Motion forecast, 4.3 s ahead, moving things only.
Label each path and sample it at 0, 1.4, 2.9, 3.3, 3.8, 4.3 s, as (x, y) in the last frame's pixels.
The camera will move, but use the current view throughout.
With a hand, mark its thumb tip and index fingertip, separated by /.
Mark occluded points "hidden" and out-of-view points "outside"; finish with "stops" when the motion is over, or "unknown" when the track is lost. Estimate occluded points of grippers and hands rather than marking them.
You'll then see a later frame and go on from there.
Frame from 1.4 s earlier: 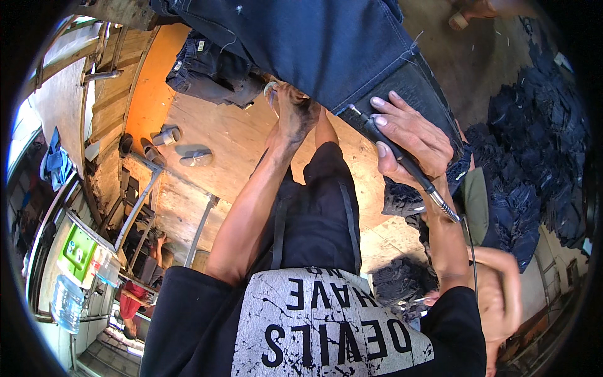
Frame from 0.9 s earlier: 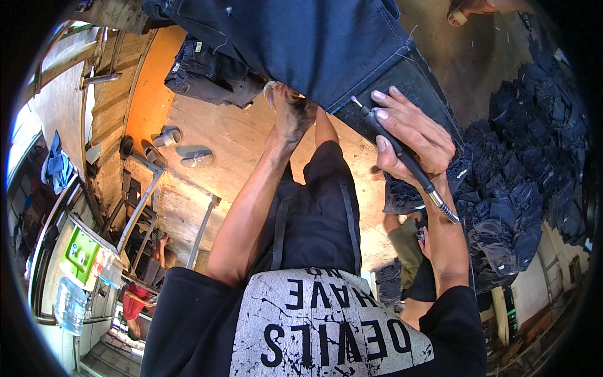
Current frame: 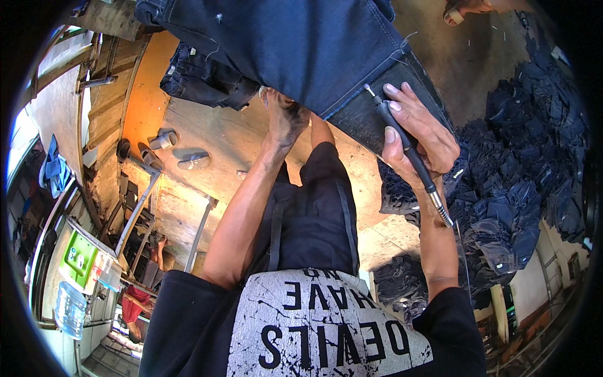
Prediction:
black corded rotary tool: (407, 146) (420, 145) (473, 158) (392, 74) (445, 133) (453, 223)
dark blue denim shorts: (287, 47) (287, 54) (278, 15) (283, 5) (337, 40) (419, 124)
left hand: (312, 94)/(303, 78) (312, 100)/(297, 75) (293, 113)/(278, 87) outside (247, 12)/outside (405, 161)/(394, 128)
right hand: (390, 123)/(390, 104) (408, 123)/(412, 101) (481, 131)/(466, 102) (374, 45)/(401, 31) (445, 106)/(452, 98) (470, 199)/(475, 195)

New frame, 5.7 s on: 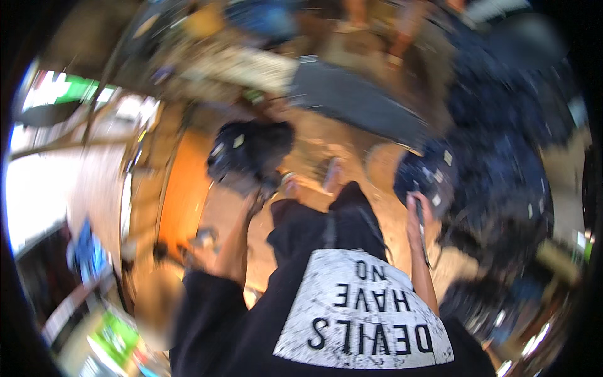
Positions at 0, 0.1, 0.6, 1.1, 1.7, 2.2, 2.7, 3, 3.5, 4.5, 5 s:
black corded rotary tool: (419, 215) (423, 215) (433, 193) (440, 174) (381, 130) (390, 111) (388, 109) (389, 111) (403, 108) (381, 112) (376, 113)
dark blue denim shorts: (426, 174) (426, 174) (415, 175) (414, 167) (348, 119) (334, 114) (330, 112) (324, 114) (335, 113) (349, 120) (349, 121)
left hand: (269, 194)/(264, 189) (279, 206)/(278, 202) (300, 175)/(295, 166) (421, 134)/(427, 122) (310, 72)/(332, 65) (350, 113)/(346, 84) (342, 106)/(338, 85) (305, 121)/(308, 98) (336, 98)/(312, 79) (346, 106)/(332, 79) (347, 104)/(325, 80)
right hand: (412, 197)/(413, 194) (419, 199)/(421, 197) (431, 180)/(441, 182) (435, 162)/(443, 159) (369, 124)/(378, 114) (371, 105)/(382, 92) (374, 106)/(379, 94) (376, 106)/(379, 94) (389, 95)/(387, 91) (369, 106)/(366, 96) (366, 109)/(362, 100)

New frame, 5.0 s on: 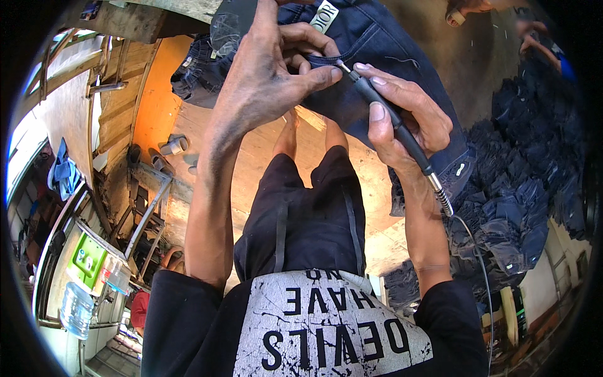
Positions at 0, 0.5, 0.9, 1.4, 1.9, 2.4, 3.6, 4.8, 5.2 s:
black corded rotary tool: (394, 123) (394, 121) (399, 120) (401, 122) (401, 125) (404, 123) (407, 114) (411, 105) (413, 104)
left hand: (342, 72)/(313, 8) (340, 71)/(311, 6) (341, 68)/(305, 7) (339, 69)/(301, 9) (338, 64)/(300, 9) (333, 60)/(296, 7) (333, 64)/(302, 5) (326, 65)/(306, 11) (334, 66)/(313, 10)
right hand: (378, 102)/(377, 79) (378, 103)/(378, 80) (381, 104)/(384, 81) (385, 105)/(386, 82) (376, 104)/(382, 82) (393, 101)/(394, 78) (390, 97)/(393, 73) (395, 88)/(401, 68) (395, 84)/(403, 65)

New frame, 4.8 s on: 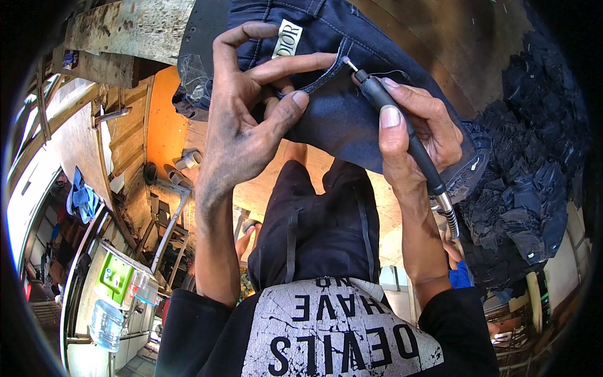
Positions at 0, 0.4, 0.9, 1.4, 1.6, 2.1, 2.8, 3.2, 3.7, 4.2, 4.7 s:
black corded rotary tool: (403, 127) (406, 125) (421, 125) (418, 119) (426, 112) (445, 71) (450, 75) (451, 74) (462, 133) (397, 190) (399, 189)
dark blue denim shorts: (341, 92) (342, 92) (341, 93) (256, 56) (250, 59) (259, 71) (262, 82) (271, 91) (275, 106) (280, 103) (284, 101)
left hand: (303, 93)/(269, 35) (310, 94)/(275, 31) (324, 99)/(278, 36) outside (217, 23)/(188, 25) (338, 139)/(320, 119) (329, 136)/(321, 122) (332, 138)/(331, 141) (336, 144)/(331, 138) (338, 144)/(333, 137) (336, 145)/(330, 141)
right hand: (383, 109)/(388, 83) (383, 104)/(390, 79) (419, 106)/(422, 69) (376, 93)/(401, 66) (383, 71)/(403, 53) (398, 58)/(410, 37) (396, 61)/(412, 35) (399, 63)/(414, 35) (418, 93)/(437, 64) (383, 172)/(375, 158) (384, 171)/(378, 154)

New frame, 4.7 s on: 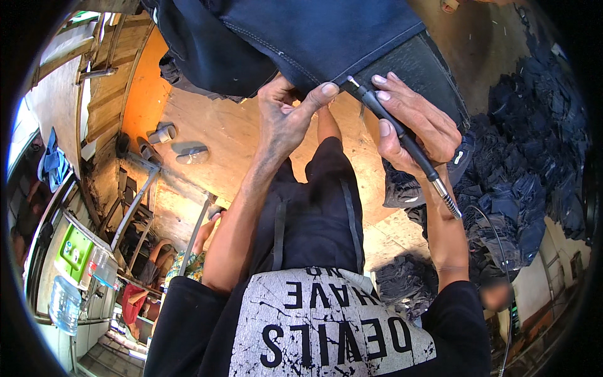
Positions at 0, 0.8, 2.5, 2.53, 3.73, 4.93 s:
black corded rotary tool: (400, 134) (411, 125) (410, 142) (411, 143) (425, 125) (432, 111)
dark blue denim shorts: (287, 38) (289, 36) (305, 41) (305, 41) (302, 33) (300, 36)
left hand: (334, 87)/(326, 87) (335, 90)/(325, 88) (325, 84)/(327, 74) (325, 86)/(328, 76) (315, 87)/(318, 73) (311, 89)/(317, 75)
right hand: (385, 115)/(381, 92) (396, 109)/(394, 85) (395, 124)/(392, 100) (396, 125)/(393, 101) (414, 110)/(413, 83) (421, 96)/(428, 73)

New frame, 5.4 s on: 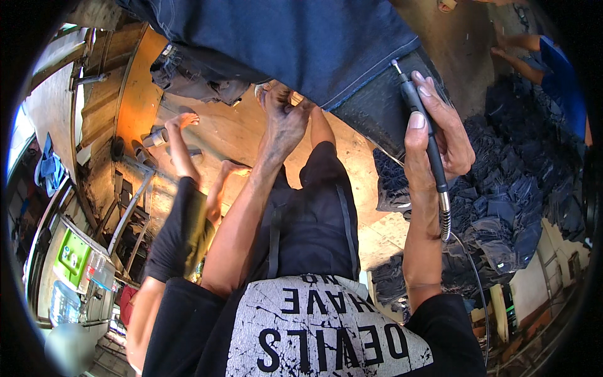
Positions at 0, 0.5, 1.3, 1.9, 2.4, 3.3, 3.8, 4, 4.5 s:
black corded rotary tool: (424, 130) (411, 139) (444, 147) (466, 137) (483, 172) (410, 76) (335, 84) (329, 86) (328, 81)
dark blue denim shorts: (287, 43) (291, 45) (278, 24) (305, 19) (384, 95) (301, 9) (297, 12) (292, 8) (293, 14)
left hand: (300, 101)/(307, 84) (303, 102)/(301, 97) (311, 123)/(305, 111) (194, 7)/outside (258, 69)/(235, 57) (304, 49)/outside (274, 59)/(220, 5) (270, 58)/(216, 5) (269, 56)/(214, 3)
right hand: (412, 112)/(422, 85) (403, 129)/(404, 100) (447, 142)/(446, 98) (444, 81)/(463, 79) (475, 145)/(482, 142) (382, 44)/(374, 21) (309, 66)/(297, 39) (306, 71)/(290, 42) (303, 67)/(293, 39)

